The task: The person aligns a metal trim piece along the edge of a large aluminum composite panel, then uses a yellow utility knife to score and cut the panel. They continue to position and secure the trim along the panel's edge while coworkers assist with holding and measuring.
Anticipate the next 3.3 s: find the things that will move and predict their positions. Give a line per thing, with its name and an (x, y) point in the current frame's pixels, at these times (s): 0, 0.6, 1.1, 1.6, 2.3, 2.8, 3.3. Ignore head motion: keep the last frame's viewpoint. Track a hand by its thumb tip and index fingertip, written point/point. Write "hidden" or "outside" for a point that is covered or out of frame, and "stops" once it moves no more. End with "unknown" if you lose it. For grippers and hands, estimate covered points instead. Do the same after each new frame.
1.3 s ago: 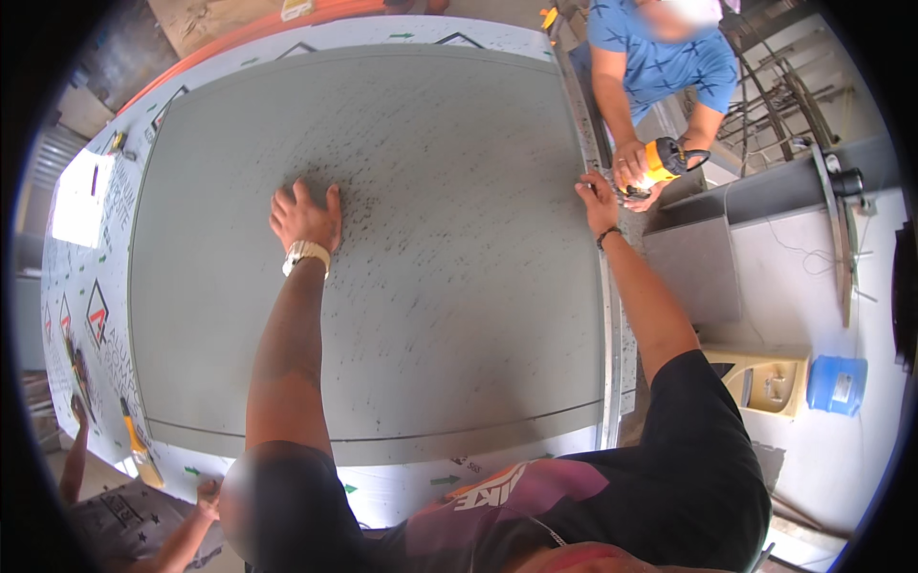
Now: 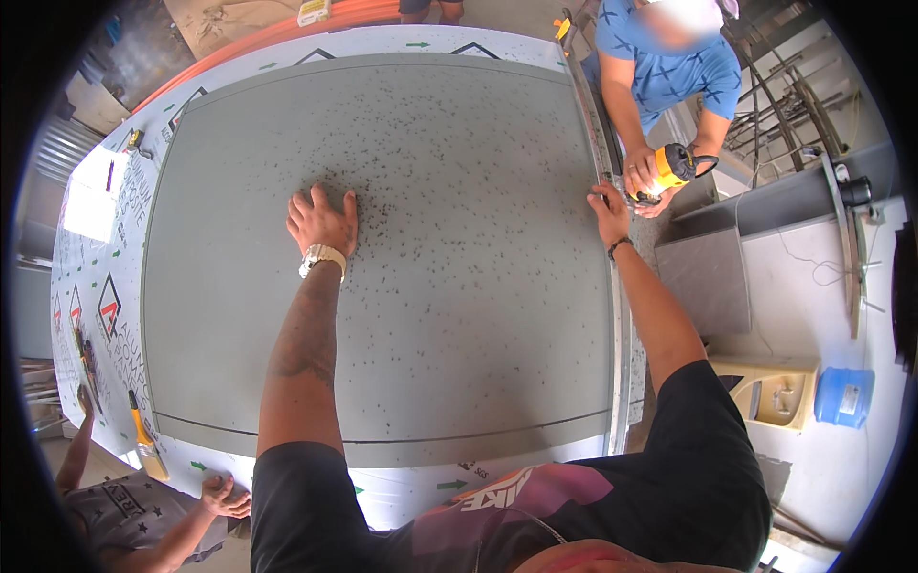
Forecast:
left hand: (349, 198)/(316, 189) (348, 197)/(315, 189) (349, 196)/(314, 188) (348, 195)/(314, 188) (358, 191)/(322, 176) (606, 421)/(627, 389) (599, 414)/(606, 386)

